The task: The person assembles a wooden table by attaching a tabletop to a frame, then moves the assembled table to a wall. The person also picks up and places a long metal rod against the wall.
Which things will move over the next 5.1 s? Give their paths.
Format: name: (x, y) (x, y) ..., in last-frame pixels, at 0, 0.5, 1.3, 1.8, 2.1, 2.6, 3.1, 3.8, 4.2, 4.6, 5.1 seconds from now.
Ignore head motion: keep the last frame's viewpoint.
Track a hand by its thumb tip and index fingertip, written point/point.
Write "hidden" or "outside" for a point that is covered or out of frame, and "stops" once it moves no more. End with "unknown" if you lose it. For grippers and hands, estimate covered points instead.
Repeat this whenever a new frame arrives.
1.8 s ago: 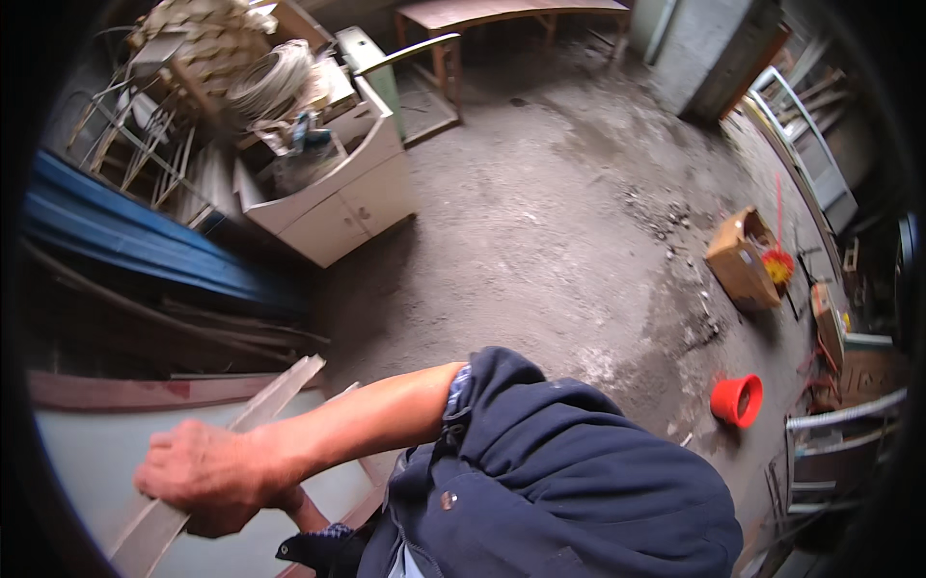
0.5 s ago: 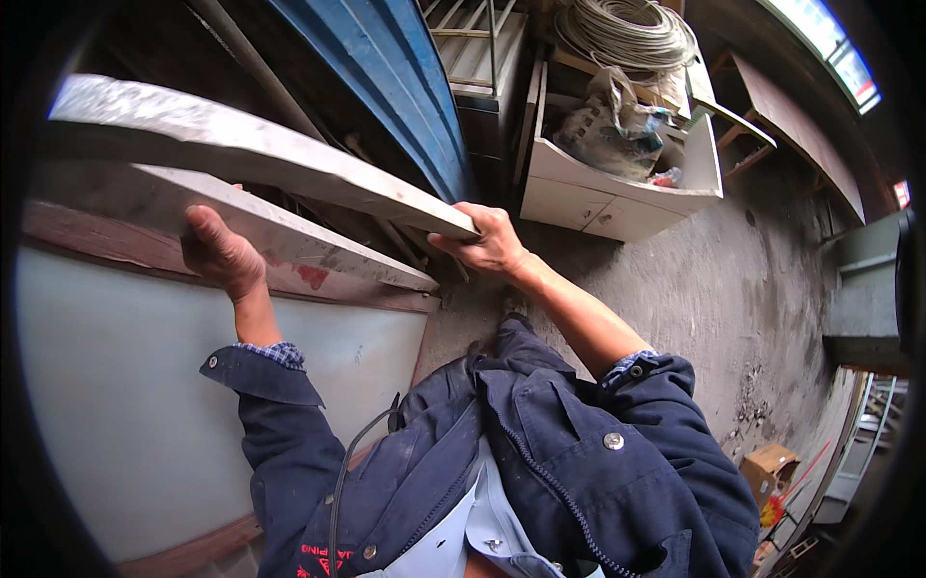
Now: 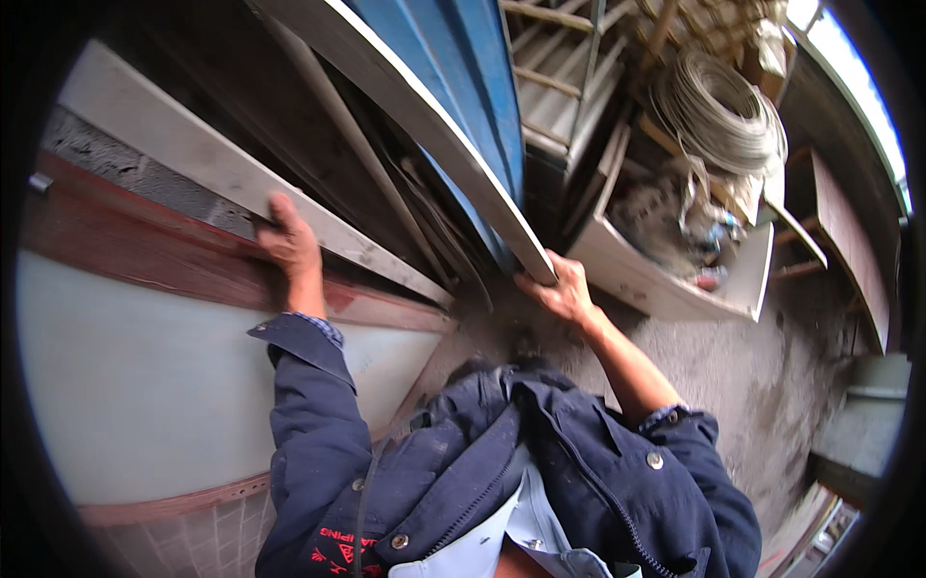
long pale wooden plank: (431, 130) (377, 63) (393, 82) (313, 144) (339, 157) (361, 151) (384, 155) hidden hidden hidden hidden
long grey wooden plank: (260, 191) (235, 136) (277, 129) (293, 135) (293, 135) (293, 135) (293, 135) hidden hidden hidden hidden
left hand: (276, 194)/(272, 195) (286, 171)/(279, 187) (310, 162)/(292, 176) (183, 123)/(233, 74) (309, 116)/(314, 119) (372, 154)/(358, 159) (405, 162)/(392, 172) (418, 161)/(405, 165) (471, 245)/(458, 245) (555, 392)/(552, 387) (573, 439)/(577, 436)
right hand: (518, 281)/(530, 265) (502, 267)/(515, 257) (484, 259)/(493, 246) (461, 284)/(469, 267) (472, 296)/(485, 248) (541, 305)/(554, 294) (571, 326)/(581, 321) (550, 374)/(556, 375) (537, 418)/(540, 422) (517, 489)/(512, 487) (476, 504)/(467, 497)

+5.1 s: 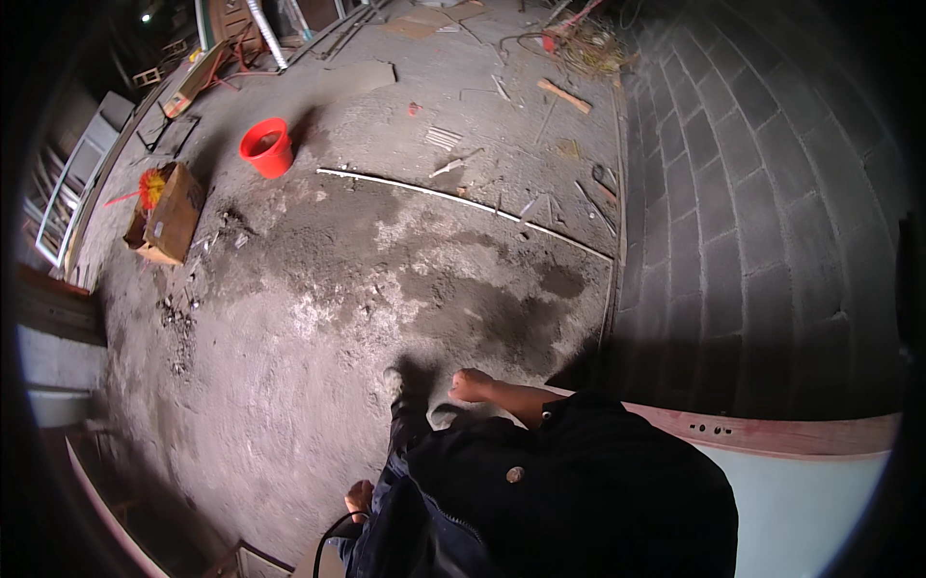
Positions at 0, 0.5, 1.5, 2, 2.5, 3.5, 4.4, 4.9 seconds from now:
left hand: (371, 486)/(368, 490) (309, 394)/(305, 394) (366, 214)/(365, 220) (395, 147)/(393, 152) (410, 118)/(405, 120) (484, 80)/(477, 83) (522, 86)/(524, 87) (524, 88)/(526, 89)
right hand: (448, 392)/(459, 390) (416, 313)/(426, 315) (482, 209)/(488, 220) (506, 163)/(509, 175) (516, 151)/(520, 164) (549, 135)/(545, 142) (520, 142)/(519, 149) (509, 148)/(510, 151)

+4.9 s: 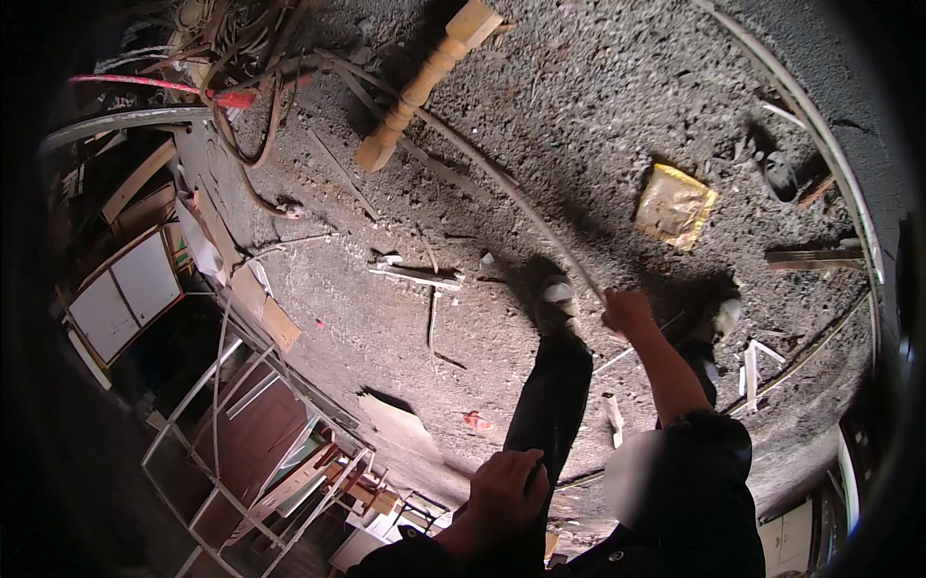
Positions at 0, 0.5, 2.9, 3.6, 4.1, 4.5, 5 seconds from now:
off-white plastic pipe: (495, 173) (578, 279) (420, 208) (357, 105) outside hidden hidden
left hand: (542, 470)/(540, 454) (569, 452)/(566, 441) (121, 450)/(97, 444) unknown
right hand: (607, 313)/(610, 302) (672, 454)/(679, 445) (754, 179)/(756, 173) unknown

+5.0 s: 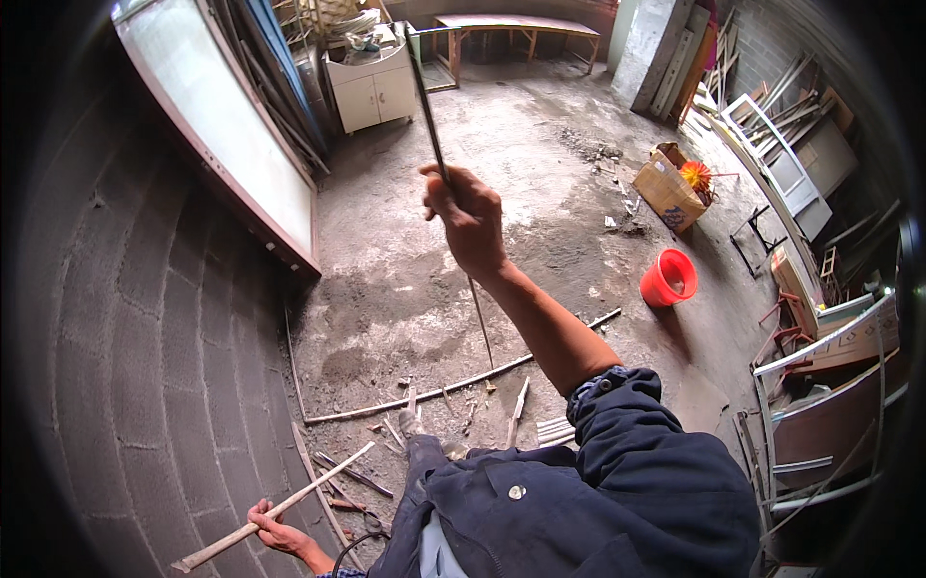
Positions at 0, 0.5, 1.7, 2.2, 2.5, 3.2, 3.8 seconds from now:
off-white plastic pipe: (282, 507) (247, 397) (288, 198) (290, 147) (291, 127) (275, 91) (258, 103)
long thin flat strip: (456, 217) (481, 183) (481, 109) (469, 90) (454, 87) (397, 46) (352, 34)
left hand: (249, 513)/(258, 502) (219, 388)/(233, 385) (280, 188)/(289, 195) (293, 139)/(300, 147) (296, 120)/(303, 126) (278, 85)/(281, 91) (262, 98)/(260, 105)
right hand: (432, 178)/(422, 173) (475, 158)/(469, 167) (463, 116)/(467, 125) (454, 98)/(456, 104) (441, 95)/(443, 100) (387, 52)/(389, 58) (339, 45)/(340, 49)

